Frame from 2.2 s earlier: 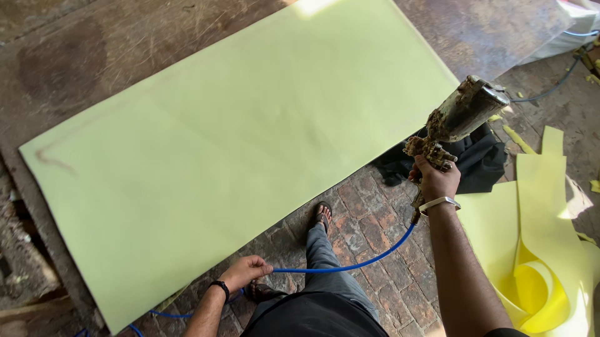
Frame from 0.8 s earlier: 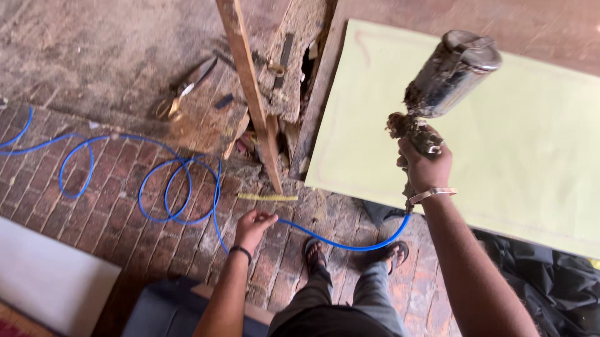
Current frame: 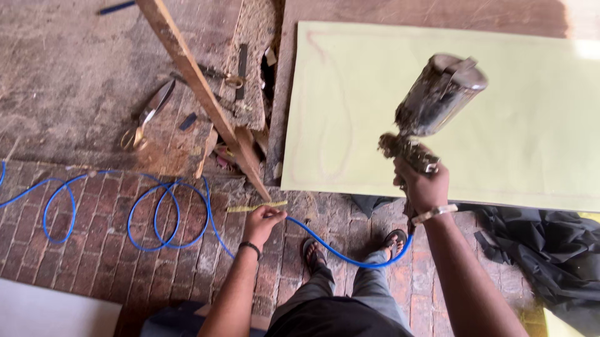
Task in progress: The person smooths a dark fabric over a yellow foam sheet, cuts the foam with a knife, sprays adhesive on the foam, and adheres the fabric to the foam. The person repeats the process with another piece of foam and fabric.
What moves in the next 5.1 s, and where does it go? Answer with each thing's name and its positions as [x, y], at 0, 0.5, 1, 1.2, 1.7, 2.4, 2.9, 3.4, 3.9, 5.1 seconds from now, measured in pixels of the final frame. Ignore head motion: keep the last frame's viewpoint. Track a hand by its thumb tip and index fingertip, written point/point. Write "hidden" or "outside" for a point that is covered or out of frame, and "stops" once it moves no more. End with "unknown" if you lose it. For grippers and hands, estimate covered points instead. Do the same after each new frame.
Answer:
metal spray gun with cup: [425, 120] [488, 138] [475, 145] [522, 116] [528, 164] outside [508, 191] outside [567, 224] outside
blue air hose: [291, 219] [303, 229] [324, 223] [329, 226] [364, 224] [375, 214] [393, 234] [387, 218] [399, 233] [472, 250]
left hand: [285, 215]/[279, 215] [298, 225]/[291, 227] [321, 219]/[313, 217] [324, 221]/[317, 221] [362, 220]/[351, 215] [373, 212]/[360, 212] [396, 231]/[381, 219] [386, 215]/[371, 212] [400, 230]/[387, 217] [473, 248]/[455, 246]
right hand: [397, 161]/[404, 147] [449, 171]/[463, 156] [445, 184]/[455, 166] [480, 154]/[495, 137] [495, 196]/[506, 182] [551, 151]/[568, 137] [493, 223]/[500, 205] [575, 166]/[592, 151] [530, 246]/[541, 233] outside

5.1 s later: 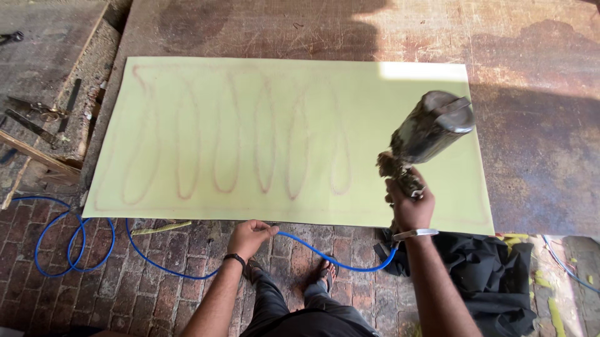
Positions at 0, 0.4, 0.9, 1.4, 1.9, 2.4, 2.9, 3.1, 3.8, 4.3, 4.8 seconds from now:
metal spray gun with cup: [417, 151] [436, 157] [441, 177] [468, 188] [491, 165] [485, 213] [403, 180] [332, 167] [235, 131] [352, 164] [418, 181]
blue air hose: [282, 234] [282, 231] [280, 229] [285, 234] [288, 235] [285, 242] [263, 244] [255, 255] [217, 245] [230, 237] [235, 239]
left hand: [278, 231]/[270, 233] [277, 227]/[270, 229] [275, 227]/[267, 227] [279, 232]/[272, 229] [282, 233]/[275, 233] [282, 237]/[276, 235] [261, 239]/[252, 234] [252, 248]/[241, 244] [211, 243]/[203, 246] [225, 235]/[218, 231] [227, 236]/[221, 236]
right hand: [389, 182]/[404, 165] [403, 187]/[417, 173] [405, 204]/[422, 188] [428, 207]/[443, 198] [445, 187]/[459, 178] [442, 227]/[460, 221] [374, 214]/[390, 196] [322, 206]/[330, 185] [232, 177]/[238, 153] [323, 192]/[339, 176] [371, 200]/[393, 188]

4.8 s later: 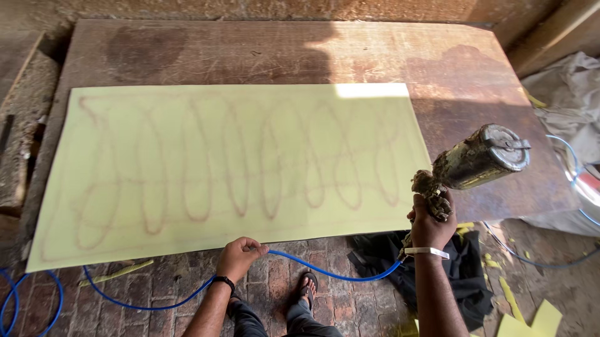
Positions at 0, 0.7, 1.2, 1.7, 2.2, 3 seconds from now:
metal spray gun with cup: [457, 175] [284, 133] [347, 119] [468, 184] [371, 218] [159, 160]
blue air hose: [274, 252] [247, 272] [256, 257] [275, 263] [262, 284] [119, 295]
left hand: [267, 249]/[258, 251] [240, 271]/[232, 276] [248, 258]/[240, 262] [270, 262]/[261, 262] [259, 281]/[254, 272] [106, 296]/[101, 299]
right hand: [416, 196]/[433, 184] [283, 174]/[281, 150] [330, 154]/[338, 134] [427, 205]/[439, 196] [349, 253]/[360, 231] [154, 201]/[161, 179]

